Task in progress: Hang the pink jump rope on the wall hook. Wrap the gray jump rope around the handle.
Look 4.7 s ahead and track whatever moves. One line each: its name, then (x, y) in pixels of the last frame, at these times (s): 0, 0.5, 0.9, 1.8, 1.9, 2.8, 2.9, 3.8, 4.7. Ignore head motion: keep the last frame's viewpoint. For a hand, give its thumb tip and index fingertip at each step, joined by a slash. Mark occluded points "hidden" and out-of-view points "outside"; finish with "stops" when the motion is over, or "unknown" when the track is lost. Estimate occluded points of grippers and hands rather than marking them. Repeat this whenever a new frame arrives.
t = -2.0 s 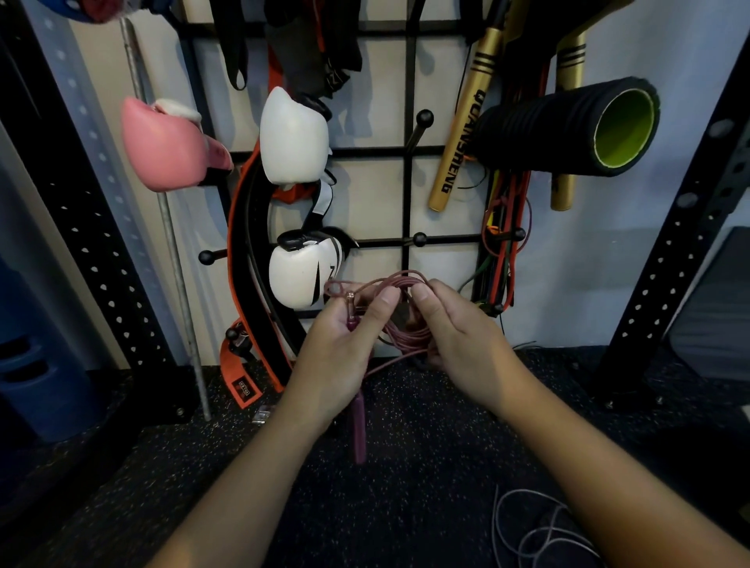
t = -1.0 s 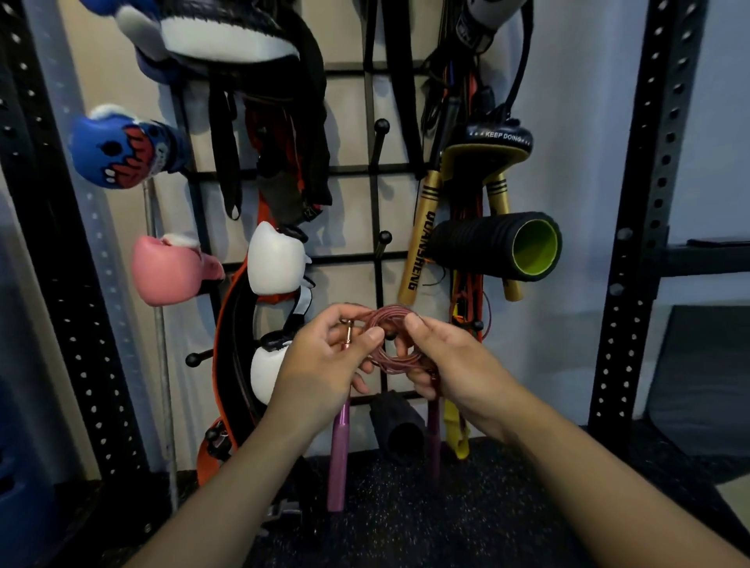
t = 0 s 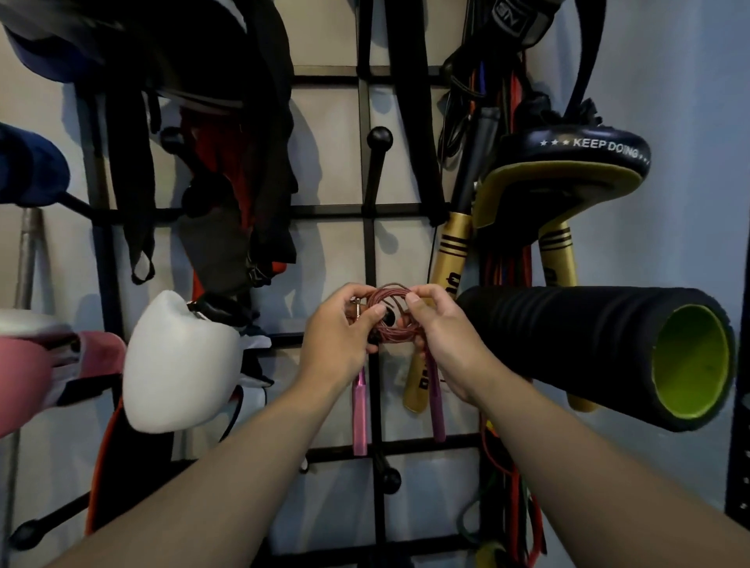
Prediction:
pink jump rope: (393, 328) (382, 333) (383, 347) (377, 351) stops
left hand: (377, 304)/(378, 296) (365, 307)/(369, 299) (364, 324)/(361, 313) (363, 344)/(356, 337) (365, 345)/(359, 341) outside outside unknown
right hand: (410, 295)/(400, 295) (400, 305)/(390, 308) (395, 325)/(389, 323) (395, 341)/(396, 340) (399, 342)/(399, 341) outside outside unknown

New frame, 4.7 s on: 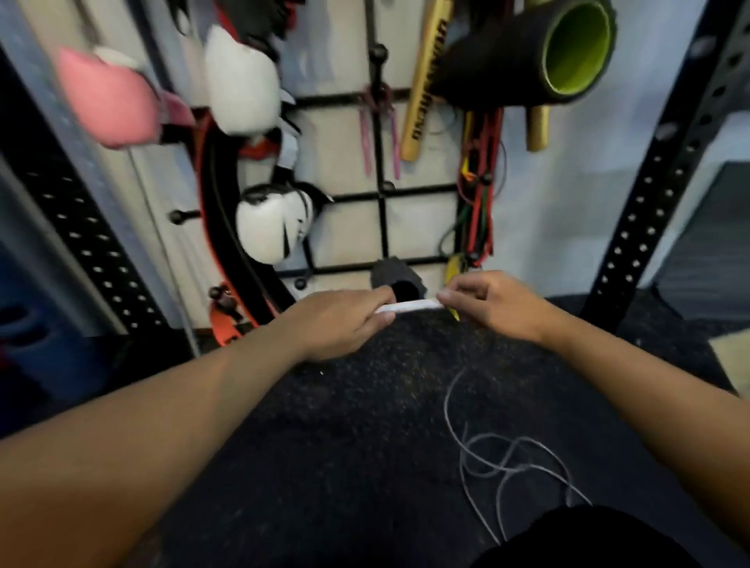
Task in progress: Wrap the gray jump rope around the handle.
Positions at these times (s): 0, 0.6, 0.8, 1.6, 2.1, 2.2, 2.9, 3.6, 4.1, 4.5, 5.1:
gray jump rope with white handle: (410, 307) (139, 191) (150, 202) (64, 161) (110, 177) (117, 180) (158, 282) (118, 192) (149, 262) (97, 233) (103, 176)
left hand: (394, 313)/(386, 309) (292, 250)/(281, 256) (294, 252)/(285, 259) (236, 201)/(254, 203) (247, 215)/(260, 218) (250, 215)/(261, 220) (311, 271)/(314, 271) (208, 183)/(178, 165) (280, 226)/(303, 277) (259, 203)/(273, 244) (198, 183)/(231, 201)
right hand: (434, 292)/(444, 311) (334, 205)/(326, 227) (348, 206)/(324, 227) (308, 202)/(292, 184) (301, 222)/(300, 207) (309, 214)/(303, 208) (277, 243)/(303, 232) (298, 224)/(301, 253) (267, 248)/(296, 274) (301, 199)/(300, 249) (267, 225)/(272, 249)

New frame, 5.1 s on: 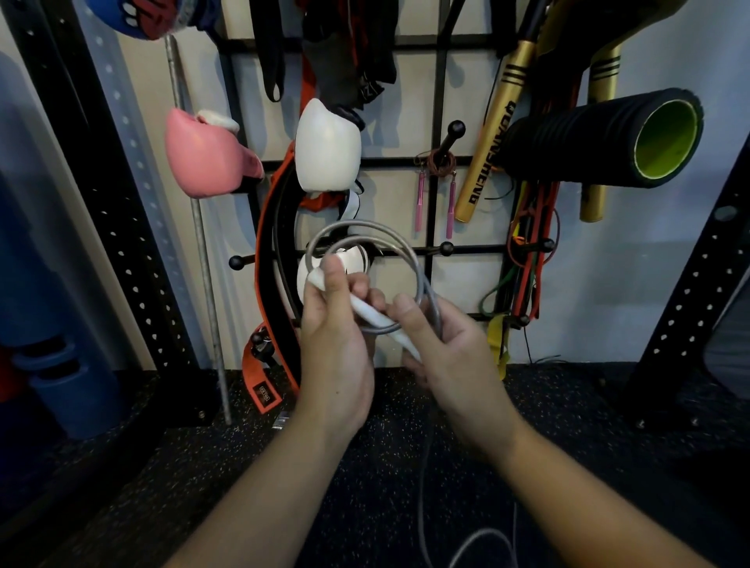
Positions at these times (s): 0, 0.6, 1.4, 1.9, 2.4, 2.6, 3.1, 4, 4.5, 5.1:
gray jump rope with white handle: (369, 285) (407, 359) (376, 292) (389, 363) (403, 371) (373, 307) (366, 277) (390, 327) (391, 362) (363, 321)
left hand: (337, 256)/(362, 273) (427, 391)/(418, 354) (349, 252)/(369, 261) (419, 351)/(411, 284) (420, 317)/(417, 351) (349, 246)/(365, 284) (323, 245)/(348, 276) (393, 337)/(389, 254) (417, 396)/(402, 366) (368, 276)/(376, 288)
right hand: (400, 301)/(391, 322) (407, 355)/(430, 325) (405, 299)/(400, 320) (404, 326)/(419, 352) (435, 278)/(429, 314) (467, 278)/(459, 335) (415, 303)/(376, 320) (425, 331)/(428, 342) (393, 362)/(401, 342) (448, 320)/(426, 321)

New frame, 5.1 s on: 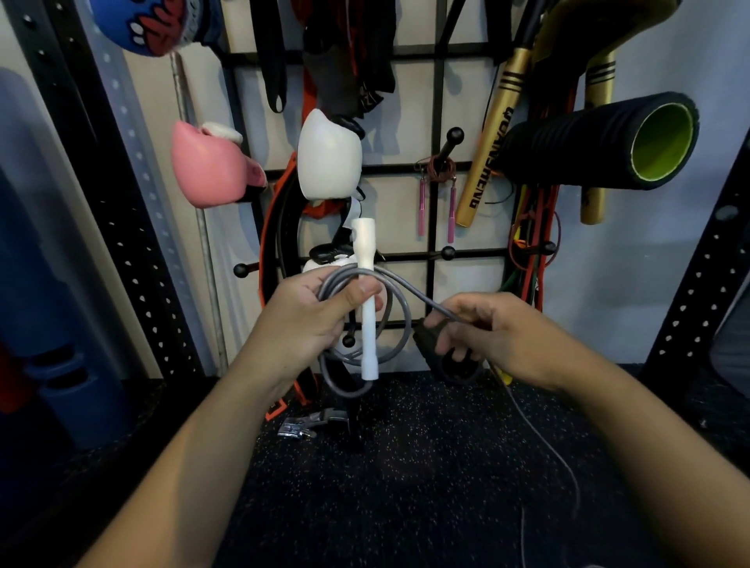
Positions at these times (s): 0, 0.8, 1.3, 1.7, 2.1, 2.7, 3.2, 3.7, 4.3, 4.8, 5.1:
gray jump rope with white handle: (366, 326) (370, 309) (376, 310) (382, 308) (370, 299) (398, 342) (397, 370) (367, 273) (387, 316) (390, 395) (415, 364)
left hand: (370, 282)/(379, 293) (353, 258)/(370, 276) (355, 258)/(380, 269) (361, 257)/(387, 270) (342, 253)/(365, 266) (408, 345)/(392, 277) (420, 336)/(415, 352) (327, 243)/(350, 276) (390, 324)/(375, 245) (439, 384)/(426, 364) (423, 324)/(425, 319)
right hand: (449, 324)/(428, 325) (464, 313)/(444, 308) (440, 325)/(442, 327) (458, 272)/(411, 298) (402, 306)/(388, 309) (413, 313)/(407, 327) (423, 295)/(424, 305) (426, 288)/(382, 316) (426, 316)/(433, 330) (407, 334)/(436, 310) (473, 230)/(451, 302)

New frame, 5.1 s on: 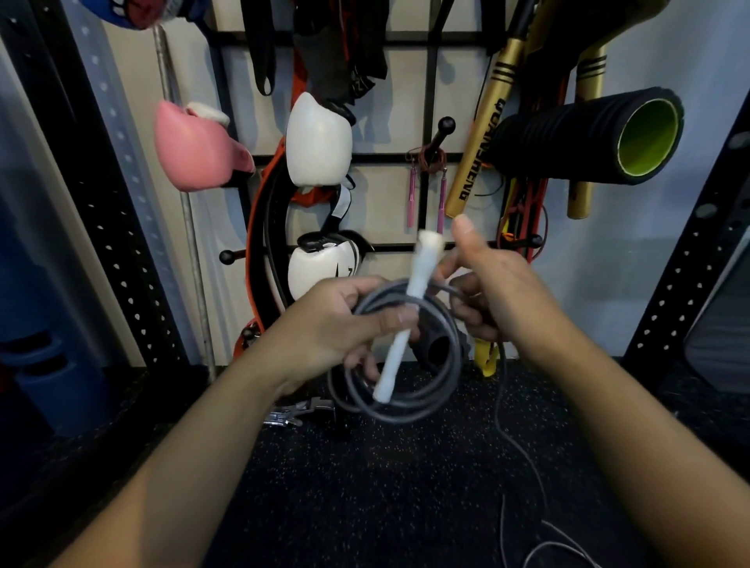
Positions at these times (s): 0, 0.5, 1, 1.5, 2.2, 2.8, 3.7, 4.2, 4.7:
gray jump rope with white handle: (400, 349) (372, 284) (379, 352) (403, 355) (353, 230) (355, 243) (384, 378) (402, 304) (413, 329)
left hand: (409, 309)/(411, 305) (341, 242)/(359, 260) (410, 358)/(399, 266) (419, 318)/(414, 328) (307, 214)/(336, 240) (363, 254)/(375, 271) (422, 379)/(421, 355) (387, 258)/(391, 272) (394, 343)/(379, 227)
right hand: (460, 216)/(437, 289) (391, 286)/(380, 288) (384, 328)/(378, 322) (402, 284)/(408, 291) (432, 273)/(401, 299) (396, 275)/(386, 273) (404, 309)/(414, 305) (419, 282)/(401, 291) (415, 308)/(402, 306)

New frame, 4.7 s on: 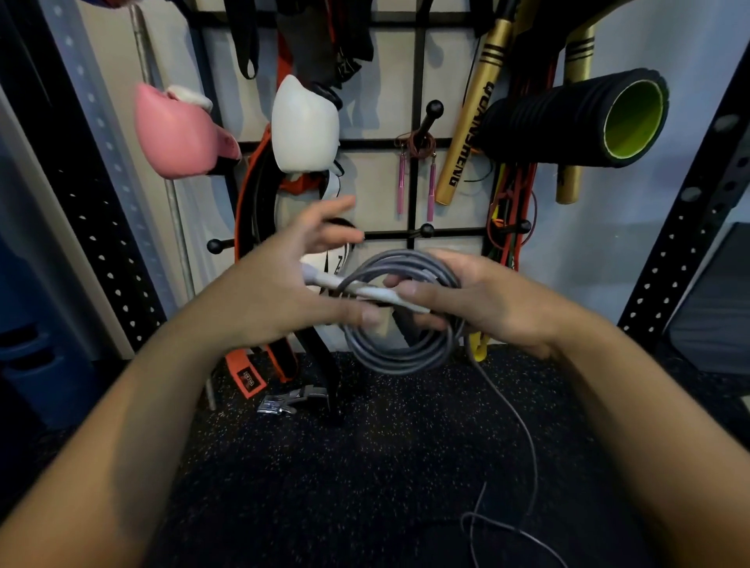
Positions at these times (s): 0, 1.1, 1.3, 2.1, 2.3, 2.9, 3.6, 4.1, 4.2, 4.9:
gray jump rope with white handle: (398, 310) (365, 239) (342, 248) (373, 319) (384, 356) (370, 283) (385, 352) (393, 321) (379, 267) (369, 255)
left hand: (379, 324)/(364, 210) (321, 209)/(338, 242) (303, 232)/(336, 265) (389, 337)/(389, 237) (421, 397)/(430, 293) (371, 243)/(376, 250) (406, 364)/(404, 283) (394, 272)/(395, 289) (356, 218)/(360, 244) (362, 254)/(355, 255)
right hand: (400, 290)/(388, 288) (427, 270)/(414, 311) (395, 278)/(364, 306) (406, 326)/(414, 324) (397, 349)/(403, 333) (437, 233)/(405, 292) (373, 319)/(381, 302) (456, 215)/(434, 278) (454, 242)/(440, 293) (396, 271)/(399, 280)

